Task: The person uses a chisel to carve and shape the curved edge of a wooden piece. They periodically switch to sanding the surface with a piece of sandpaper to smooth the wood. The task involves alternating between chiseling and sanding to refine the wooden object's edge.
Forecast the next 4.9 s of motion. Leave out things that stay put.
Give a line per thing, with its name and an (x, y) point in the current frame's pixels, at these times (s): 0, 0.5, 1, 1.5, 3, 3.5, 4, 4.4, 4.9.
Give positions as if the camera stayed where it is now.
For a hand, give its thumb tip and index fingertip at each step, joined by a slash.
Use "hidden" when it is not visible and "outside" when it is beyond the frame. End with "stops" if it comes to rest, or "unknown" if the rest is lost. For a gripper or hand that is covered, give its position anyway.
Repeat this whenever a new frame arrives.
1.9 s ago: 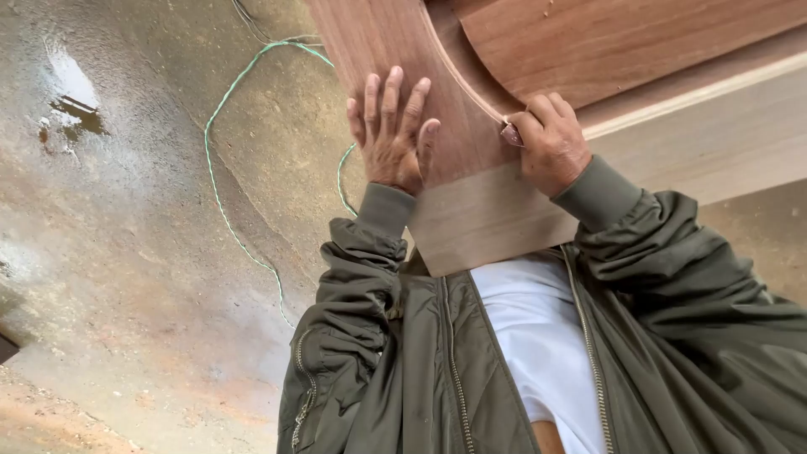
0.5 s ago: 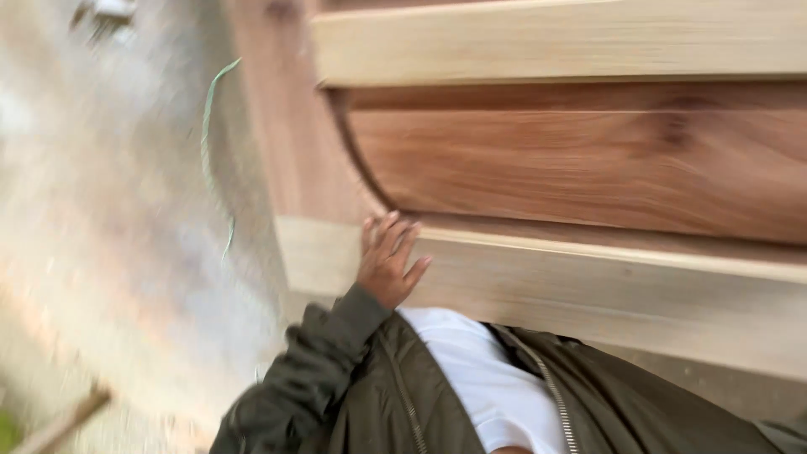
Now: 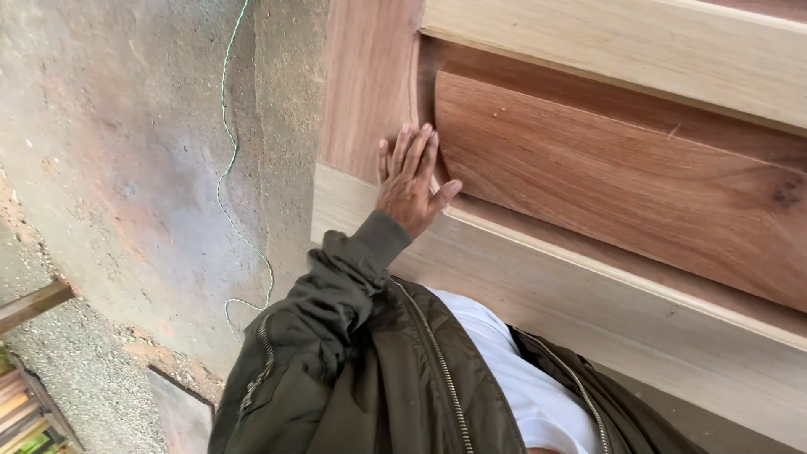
chisel with dark blue handle: hidden hidden (423, 219) (434, 242) (416, 192) (536, 184) (623, 179) (363, 212) (424, 197)
left hand: (460, 188)/(435, 135) (441, 185)/(432, 118) (372, 257)/(386, 221) (407, 210)/(403, 144) (366, 267)/(386, 238) (359, 268)/(377, 239) (371, 257)/(387, 226) (370, 266)/(346, 223) (376, 259)/(375, 223)

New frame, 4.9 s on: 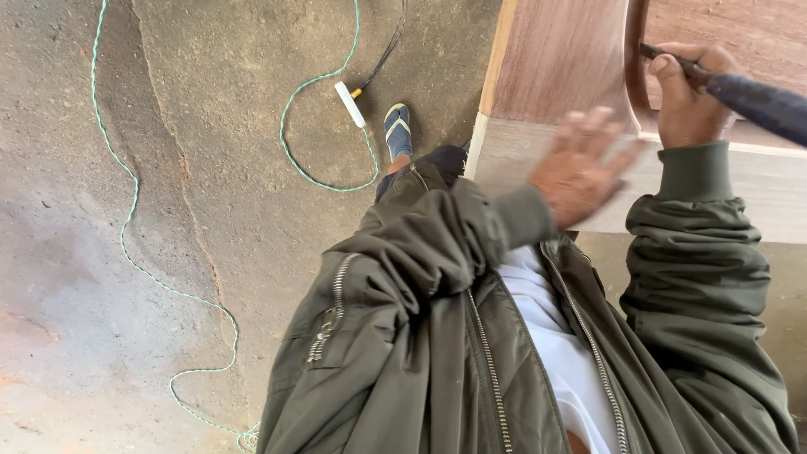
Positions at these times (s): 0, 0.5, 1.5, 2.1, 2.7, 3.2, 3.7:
chisel with dark blue handle: (721, 84) (743, 112) (733, 60) (710, 49) (719, 39) (720, 45) (729, 41)
left hand: (626, 187)/(643, 139) (586, 154)/(587, 132) (530, 117)/(493, 59) (525, 115)/(493, 61) stops
right hand: (662, 54)/(661, 51) (684, 102)/(690, 95) (675, 45)/(684, 47) (669, 39)/(668, 40) (670, 34)/(666, 39) (671, 33)/(665, 38) (664, 39)/(663, 43)

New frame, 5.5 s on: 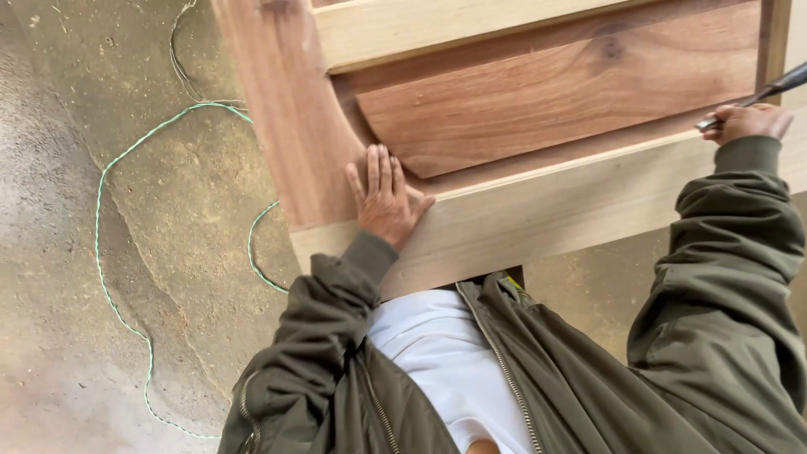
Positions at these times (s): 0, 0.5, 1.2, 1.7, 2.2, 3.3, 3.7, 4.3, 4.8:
folded maroon sandpaper: hidden hidden (528, 136) (432, 190) (449, 199) (308, 132) (273, 146) (353, 178) (395, 158)
left hand: (437, 199)/(395, 156) (484, 212)/(474, 179) (435, 235)/(429, 225) (361, 192)/(360, 190) (411, 214)/(411, 185) (274, 215)/(269, 184) (265, 234)/(272, 202) (257, 184)/(255, 156) (278, 152)/(250, 122)

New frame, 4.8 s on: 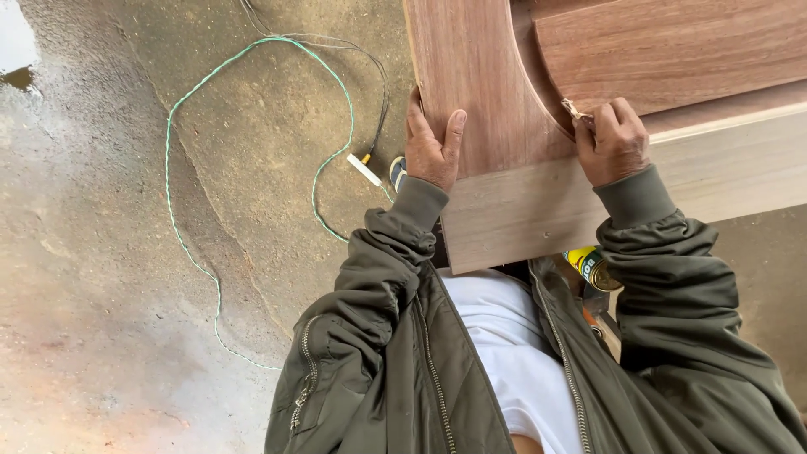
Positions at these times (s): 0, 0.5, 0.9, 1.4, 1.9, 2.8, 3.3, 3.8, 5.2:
folded maroon sandpaper: (572, 111) (546, 42) (544, 44) (540, 31) (541, 52) (568, 103) (576, 114) (574, 91) (679, 79)
left hand: (460, 117)/(414, 89) (462, 108)/(414, 82) (461, 111)/(413, 86) (462, 110)/(416, 85) (462, 114)/(415, 86) (461, 112)/(415, 87) (462, 109)/(417, 83) (466, 103)/(422, 80) (603, 148)/(604, 115)
right hand: (586, 119)/(594, 128) (547, 62)/(554, 64) (535, 66)/(544, 70) (535, 57)/(548, 60) (539, 70)/(552, 68) (571, 109)/(585, 118) (584, 114)/(597, 120) (570, 100)/(581, 110) (649, 109)/(632, 111)

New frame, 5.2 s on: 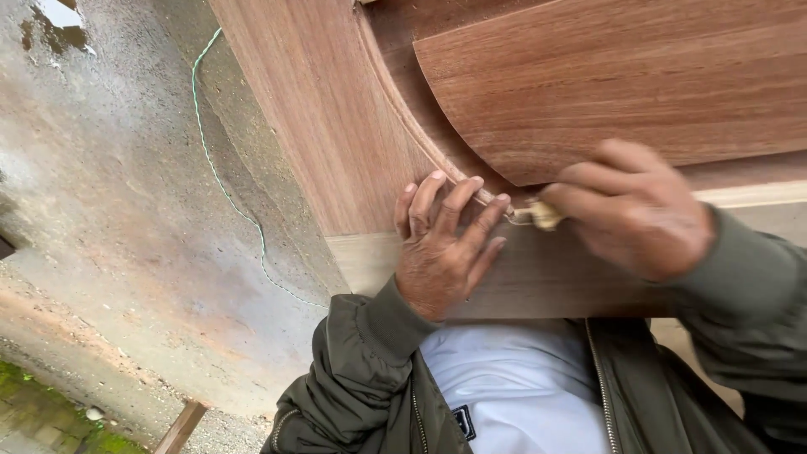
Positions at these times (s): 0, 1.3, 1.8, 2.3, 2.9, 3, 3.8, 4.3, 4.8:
chisel with dark blue handle: hidden hidden hidden outside (516, 137) (514, 131) (510, 138) (495, 158) (480, 179)
folded maroon sandpaper: (542, 213) outside stops
left hand: (507, 237)/(505, 197) (524, 267)/(519, 220) (532, 240)/(521, 192) (530, 208)/(516, 161) (519, 187)/(504, 193) (519, 182)/(504, 188) (520, 177)/(511, 182) (516, 178)/(501, 193) (504, 184)/(484, 198)

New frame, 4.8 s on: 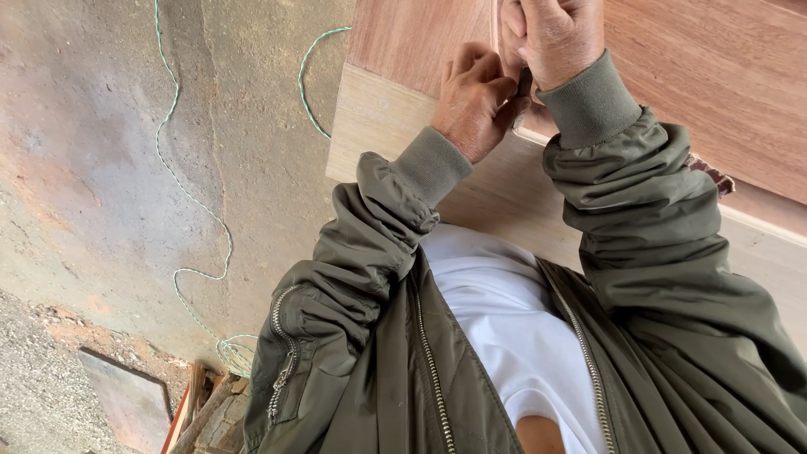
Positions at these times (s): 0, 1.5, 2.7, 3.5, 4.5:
chisel with dark blue handle: (527, 73) (562, 52) (592, 51) (563, 47) (567, 48)
left hand: (529, 97)/(505, 104) (543, 104)/(526, 96) (530, 105)/(501, 108) (523, 113)/(500, 109) (526, 103)/(509, 116)
right hand: outside/(529, 35) outside/(582, 16) outside/(626, 24) outside/(581, 12) outside

